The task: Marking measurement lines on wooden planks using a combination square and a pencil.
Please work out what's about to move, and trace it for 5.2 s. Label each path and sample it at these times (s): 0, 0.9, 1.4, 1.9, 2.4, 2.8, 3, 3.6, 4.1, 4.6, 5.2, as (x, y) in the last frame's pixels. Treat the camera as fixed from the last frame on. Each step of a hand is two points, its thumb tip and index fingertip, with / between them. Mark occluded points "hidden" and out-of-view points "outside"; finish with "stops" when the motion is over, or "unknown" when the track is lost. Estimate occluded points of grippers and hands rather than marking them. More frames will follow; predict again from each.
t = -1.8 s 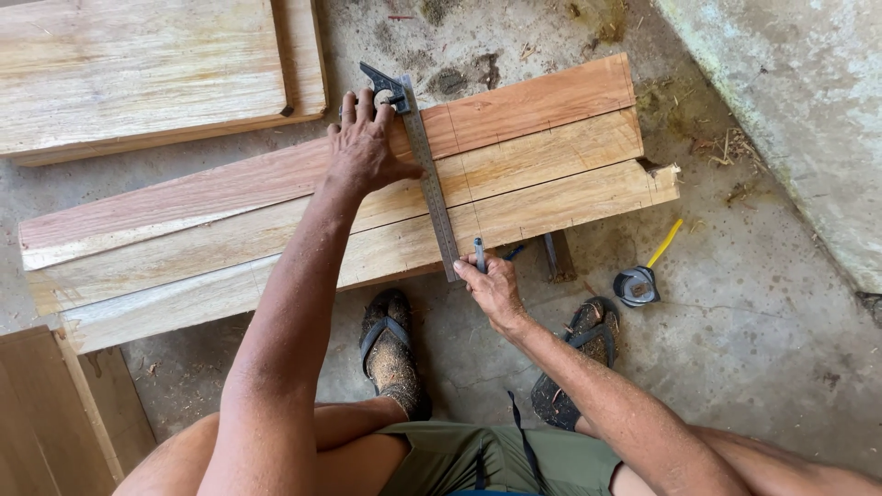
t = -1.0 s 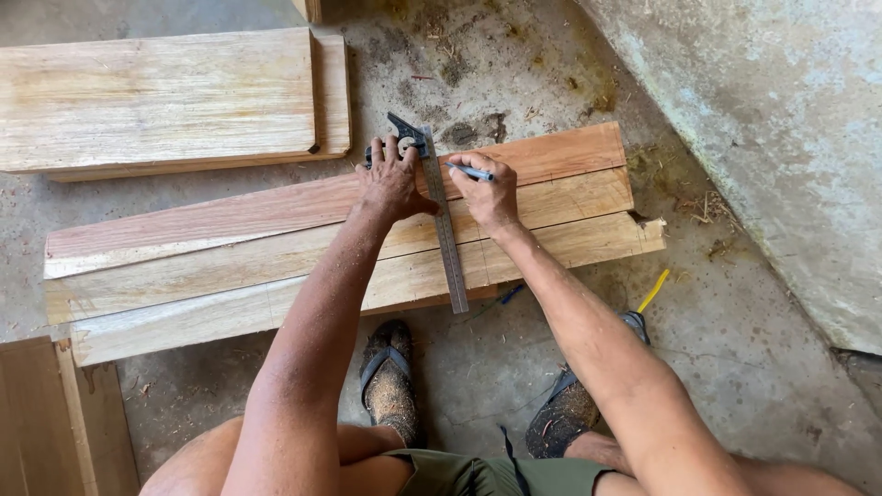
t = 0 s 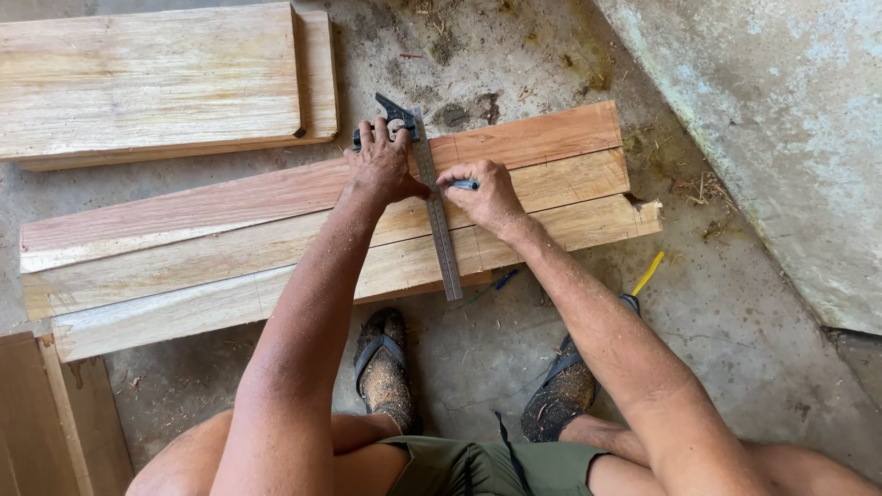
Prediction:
metal combination square: (433, 197) (435, 198) (433, 197) (434, 195) (440, 196) (364, 173) (209, 189) (359, 109) (356, 167) (405, 188) (413, 180)
blue-grey marking pen: (458, 183) (463, 203) (462, 201) (473, 238) (531, 209) (577, 168) (532, 136) (430, 182) (415, 228) (460, 284) (463, 274)
left hand: (430, 203)/(403, 133) (434, 204)/(404, 131) (433, 204)/(402, 130) (433, 202)/(402, 128) (405, 170)/(400, 138) (313, 119)/(325, 109) (123, 137)/(127, 122) (264, 70)/(264, 68) (310, 116)/(312, 112) (371, 140)/(366, 125) (379, 133)/(392, 121)
right hand: (447, 190)/(440, 181) (448, 202)/(445, 190) (446, 202)/(442, 192) (457, 239)/(453, 230) (497, 215)/(499, 212) (555, 154)/(538, 161) (516, 117)/(497, 116) (409, 186)/(398, 182) (387, 241)/(389, 225) (431, 282)/(437, 274) (437, 274)/(439, 271)

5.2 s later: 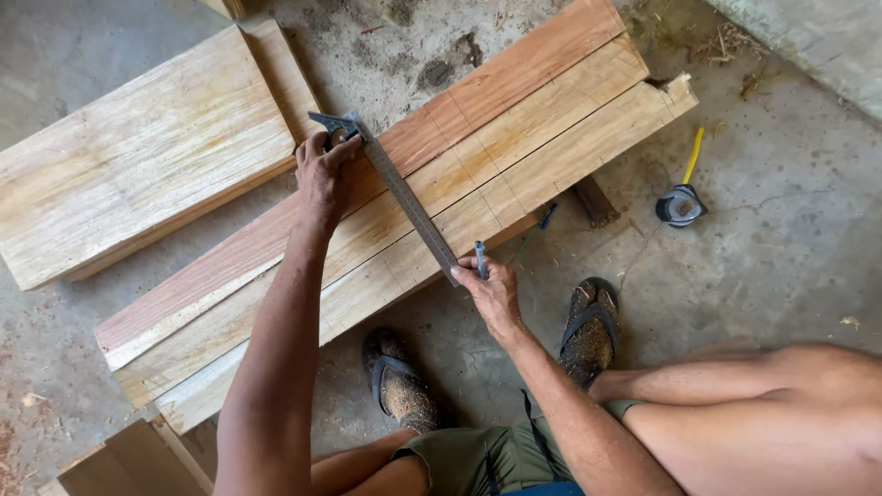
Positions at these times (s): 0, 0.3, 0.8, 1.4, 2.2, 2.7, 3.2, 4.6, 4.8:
metal combination square: (400, 190) (396, 185) (397, 188) (397, 186) (391, 195) (393, 195) (393, 194) (390, 195) (361, 203)
blue-grey marking pen: (481, 262) (475, 262) (477, 260) (480, 257) (432, 176) (409, 185) (425, 195) (507, 235) (488, 268)
left hand: (351, 157)/(358, 141) (350, 151)/(355, 134) (351, 152)/(354, 133) (354, 153)/(355, 134) (391, 199)/(349, 142) (390, 199)/(347, 142) (393, 198)/(348, 141) (328, 170)/(335, 153) (301, 186)/(306, 167)
right hand: (456, 271)/(457, 267) (450, 268)/(449, 264) (454, 266)/(452, 263) (455, 264)/(454, 263) (426, 165)/(420, 170) (394, 187)/(389, 178) (407, 194)/(403, 188) (488, 216)/(479, 217) (473, 261)/(468, 262)

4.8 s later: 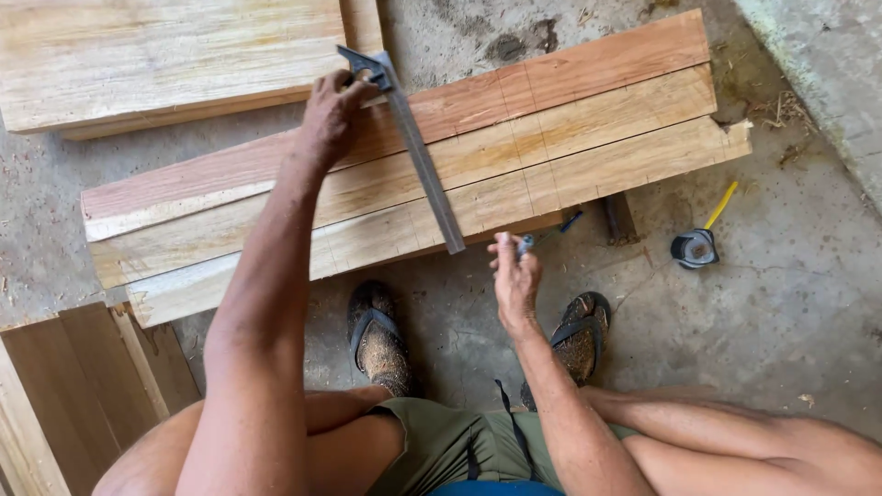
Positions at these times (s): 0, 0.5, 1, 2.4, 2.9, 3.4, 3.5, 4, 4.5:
metal combination square: (416, 145) (387, 162) stops
blue-grey marking pen: (524, 248) (458, 261) (454, 259) (458, 255) (440, 162) (402, 158) (405, 162) (413, 172) (410, 171)
left hand: (364, 105)/(376, 88) (346, 113)/(354, 105) (347, 111)/(352, 105) (387, 160)/(349, 94) stops
right hand: (514, 237)/(504, 237) (428, 255)/(430, 253) (424, 256)/(424, 255) (426, 252)/(426, 249) (430, 142)/(425, 157) (390, 157)/(390, 147) (391, 158)/(391, 149) (399, 168)/(398, 157) (394, 169)/(394, 157)

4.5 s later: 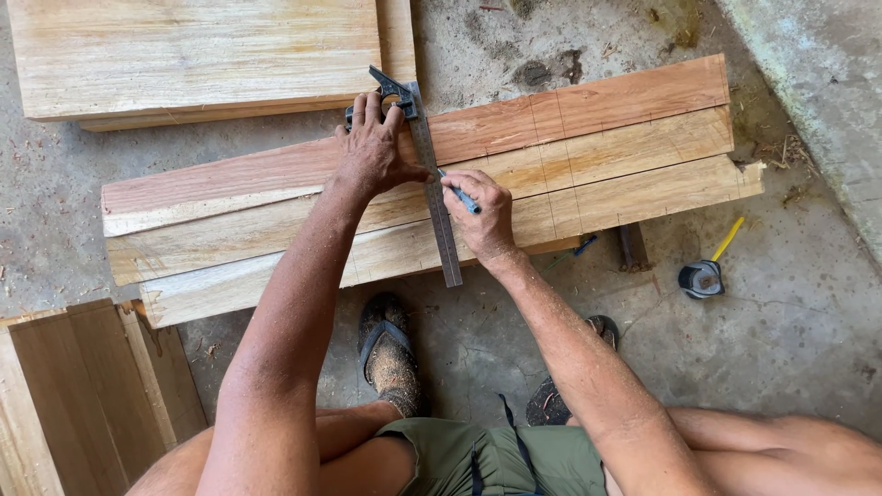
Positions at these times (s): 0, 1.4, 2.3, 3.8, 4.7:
metal combination square: (431, 178) (409, 174) (410, 174) (407, 184) (407, 184)
blue-grey marking pen: (460, 193) (469, 277) (470, 277) (436, 201) (429, 200)
left hand: (430, 184)/(397, 110) (357, 132)/(386, 112) (399, 163)/(385, 115) (403, 185)/(381, 120) (402, 184)/(383, 118)
right hand: (445, 190)/(446, 178) (440, 273)/(440, 270) (443, 277)/(440, 273) (421, 196)/(418, 187) (418, 200)/(415, 188)

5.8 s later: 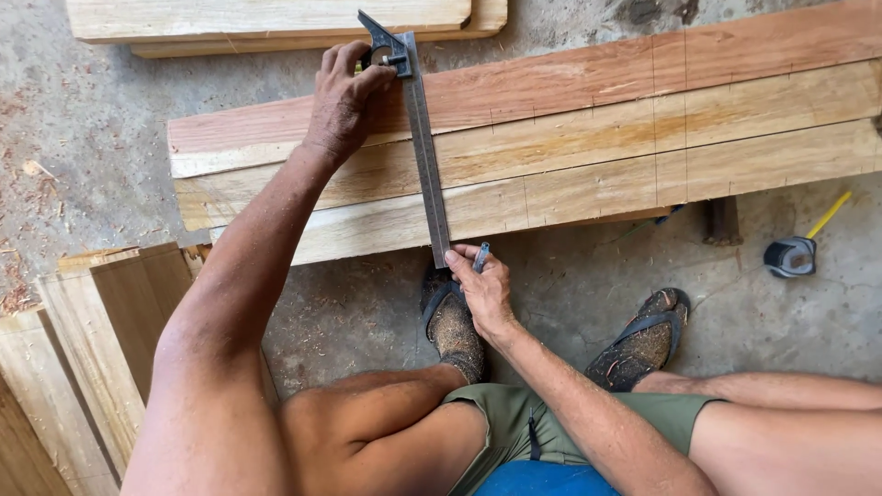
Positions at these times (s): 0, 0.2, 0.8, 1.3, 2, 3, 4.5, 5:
blue-grey marking pen: (480, 260) (482, 257) (486, 258) (498, 256) (451, 101) (471, 160) (452, 173) (449, 173)
left hand: (385, 84)/(393, 75) (381, 84)/(394, 75) (376, 92)/(396, 73) (421, 149)/(396, 69) (416, 153)/(391, 74) stops
right hand: (447, 258)/(448, 254) (450, 253)/(451, 251) (456, 254)/(455, 251) (471, 247)/(467, 251) (435, 98)/(432, 85) (456, 151)/(452, 146) (440, 173)/(439, 158) (435, 175)/(432, 158)

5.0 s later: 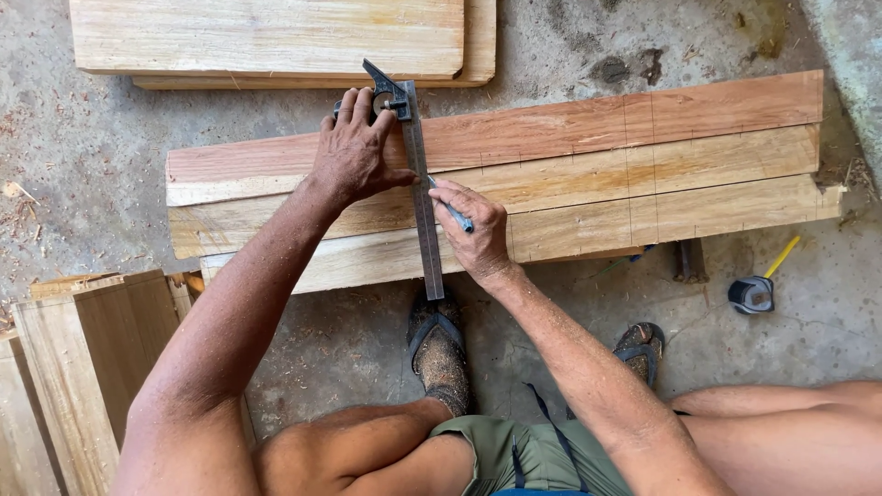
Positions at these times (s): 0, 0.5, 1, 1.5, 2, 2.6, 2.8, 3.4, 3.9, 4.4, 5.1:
metal combination square: (420, 183) (420, 187) (428, 182) (383, 195) (396, 194) (412, 186) stops
blue-grey marking pen: (451, 205) (475, 204) (479, 318) (435, 320) (451, 314) (463, 290) (461, 286) (463, 283) (481, 273) (439, 140) (445, 189)
left hand: (414, 185)/(390, 114) (412, 187)/(388, 117) (418, 191)/(394, 116) (329, 124)/(336, 126) (348, 130)/(352, 128) (381, 130)/(379, 122) (382, 129)/(383, 120) (384, 128)/(384, 123) (414, 181)/(384, 113) (406, 182)/(380, 120) (407, 179)/(379, 119)
right hand: (437, 207)/(435, 191) (451, 205)/(449, 196) (458, 312)/(451, 311) (410, 320)/(403, 314) (422, 308)/(417, 317) (433, 287)/(433, 284) (436, 282)/(435, 283) (437, 281)/(435, 282) (484, 242)/(467, 252) (424, 137)/(420, 127) (432, 192)/(425, 182)

